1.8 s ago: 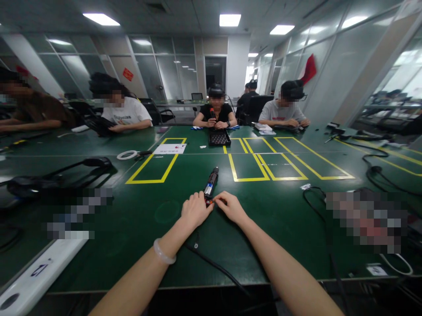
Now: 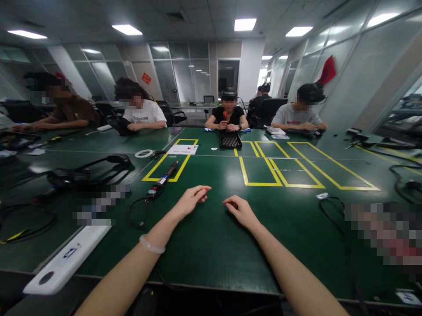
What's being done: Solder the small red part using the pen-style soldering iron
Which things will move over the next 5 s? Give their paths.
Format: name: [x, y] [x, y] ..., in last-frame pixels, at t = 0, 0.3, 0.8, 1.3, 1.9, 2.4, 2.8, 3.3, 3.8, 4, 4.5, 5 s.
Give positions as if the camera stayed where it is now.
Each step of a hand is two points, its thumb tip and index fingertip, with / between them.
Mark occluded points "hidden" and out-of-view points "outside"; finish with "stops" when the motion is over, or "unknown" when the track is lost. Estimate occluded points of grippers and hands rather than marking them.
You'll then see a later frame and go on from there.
black pen-style soldering iron with blue label: [163, 180] [163, 180] [163, 180] [163, 180] [164, 179] [185, 184] [214, 189] [219, 191] [217, 191] [214, 191] [193, 184] [163, 180]
left hand: [205, 190]/[209, 187] [220, 205]/[223, 192] [221, 209]/[224, 203] [220, 205]/[221, 205] [164, 190]/[153, 191] [187, 197]/[177, 195] [214, 208]/[205, 191] [220, 212]/[212, 195] [218, 206]/[211, 199] [215, 205]/[208, 197] [193, 199]/[187, 191] [163, 192]/[157, 185]
right hand: [227, 204]/[224, 204] [221, 211]/[218, 206] [223, 206]/[223, 205] [223, 208]/[223, 204] [224, 209]/[223, 206] [224, 208]/[224, 206] [224, 208]/[223, 206] [220, 208]/[219, 208] [222, 204]/[219, 205] stops

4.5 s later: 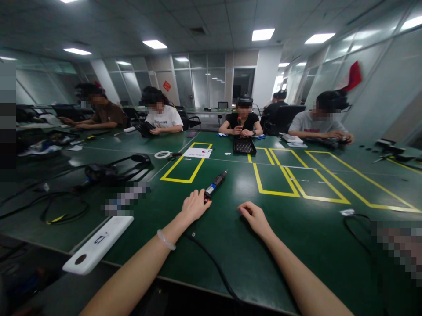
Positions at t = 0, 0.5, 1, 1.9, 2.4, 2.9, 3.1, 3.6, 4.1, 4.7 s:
black pen-style soldering iron with blue label: [212, 187] [184, 181] [179, 181] [184, 181] [184, 181] [184, 181] [184, 181] [182, 181] [187, 183] [232, 194]
left hand: [211, 201]/[204, 193] [183, 192]/[176, 184] [178, 192]/[175, 188] [235, 208]/[239, 200] [239, 216]/[240, 207] [239, 214]/[238, 213] [233, 206]/[234, 209] [181, 193]/[172, 182] [187, 195]/[181, 188] [231, 213]/[224, 200]

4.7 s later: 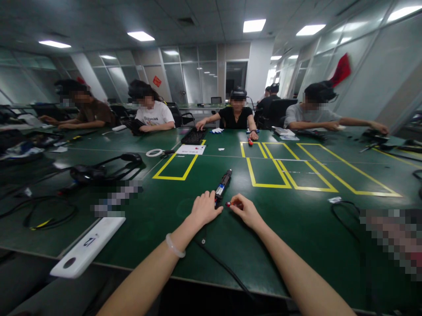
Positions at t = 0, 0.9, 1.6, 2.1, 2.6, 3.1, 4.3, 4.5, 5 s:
black pen-style soldering iron with blue label: [222, 188] [231, 190] [217, 182] [182, 176] stops
left hand: [223, 207]/[215, 195] [230, 207]/[224, 198] [215, 196]/[207, 190] [183, 185]/[175, 182] [178, 183]/[174, 183] [225, 194]/[228, 191] [231, 203]/[233, 200] [230, 203]/[231, 201] [193, 185]/[185, 174]

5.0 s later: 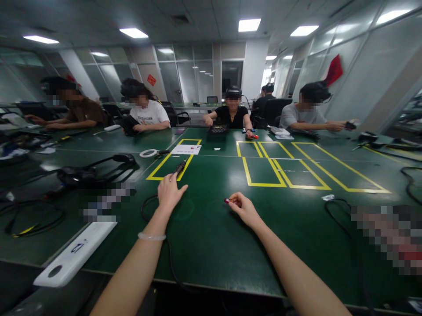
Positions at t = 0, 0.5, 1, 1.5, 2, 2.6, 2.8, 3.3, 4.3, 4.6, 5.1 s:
black pen-style soldering iron with blue label: [174, 176] [173, 177] [193, 184] [224, 192] [224, 193] [223, 192] [219, 188] [188, 179] [175, 176] stops
small red part: [227, 201] [225, 203] [225, 204] [225, 206] [222, 207] hidden hidden hidden hidden [208, 192] [225, 200]
left hand: [187, 186]/[179, 174] [176, 190]/[168, 181] [196, 200]/[188, 191] [226, 212]/[218, 201] [225, 212]/[219, 201] [225, 206]/[217, 199] [220, 202]/[212, 196] [189, 188]/[181, 185] [173, 182]/[169, 182] [208, 186]/[208, 187] [226, 199]/[231, 191]
right hand: [229, 203]/[230, 201] [229, 205]/[229, 203] [228, 206]/[227, 203] [227, 208]/[227, 207] [224, 208]/[223, 210] [228, 204]/[225, 206] [229, 204]/[226, 206] [230, 205]/[226, 207] [228, 207]/[226, 208] [229, 207]/[225, 206] [227, 206]/[226, 198]

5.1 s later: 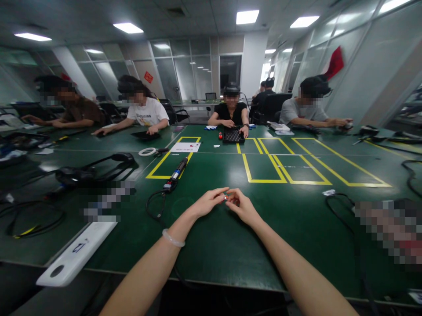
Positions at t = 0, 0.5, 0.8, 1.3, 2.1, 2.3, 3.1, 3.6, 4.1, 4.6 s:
black pen-style soldering iron with blue label: [176, 175] [176, 175] [176, 175] [176, 175] [176, 173] [176, 174] [214, 189] [221, 188] stops
left hand: [226, 197]/[231, 189] [223, 198]/[229, 194] [229, 201]/[231, 196] [226, 201]/[228, 198] [179, 185]/[170, 180] [180, 186]/[172, 181] [217, 207]/[209, 199] [222, 209]/[215, 196] [223, 206]/[215, 192] [221, 205]/[214, 195]
right hand: [228, 203]/[227, 196] [228, 201]/[228, 198] [230, 197]/[230, 205] [228, 201]/[229, 199] [228, 201]/[229, 200] [227, 202]/[229, 201] [224, 207]/[224, 205] [224, 208]/[223, 206] [223, 205]/[221, 206] [229, 201]/[226, 203]

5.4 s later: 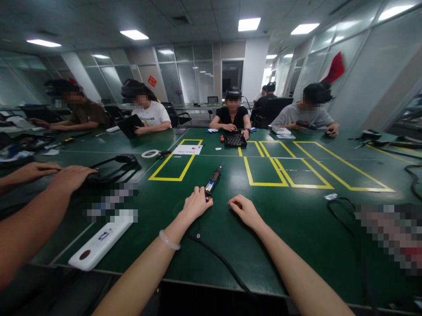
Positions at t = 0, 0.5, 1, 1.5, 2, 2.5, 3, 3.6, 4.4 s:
black pen-style soldering iron with blue label: [211, 184] [190, 178] [171, 173] [172, 175] [171, 176] [171, 176] [171, 176] [171, 175] [200, 187]
left hand: [212, 199]/[205, 193] [192, 190]/[184, 186] [172, 184]/[167, 178] [177, 180]/[174, 179] [226, 205]/[231, 195] [227, 207]/[229, 201] [224, 202]/[225, 200] [175, 185]/[167, 182] [204, 203]/[198, 194]
right hand: [232, 204]/[229, 205] [232, 204]/[229, 206] [232, 204]/[229, 206] [232, 205]/[229, 206] [227, 211]/[225, 205] [230, 200]/[230, 208] [228, 206]/[229, 203] stops

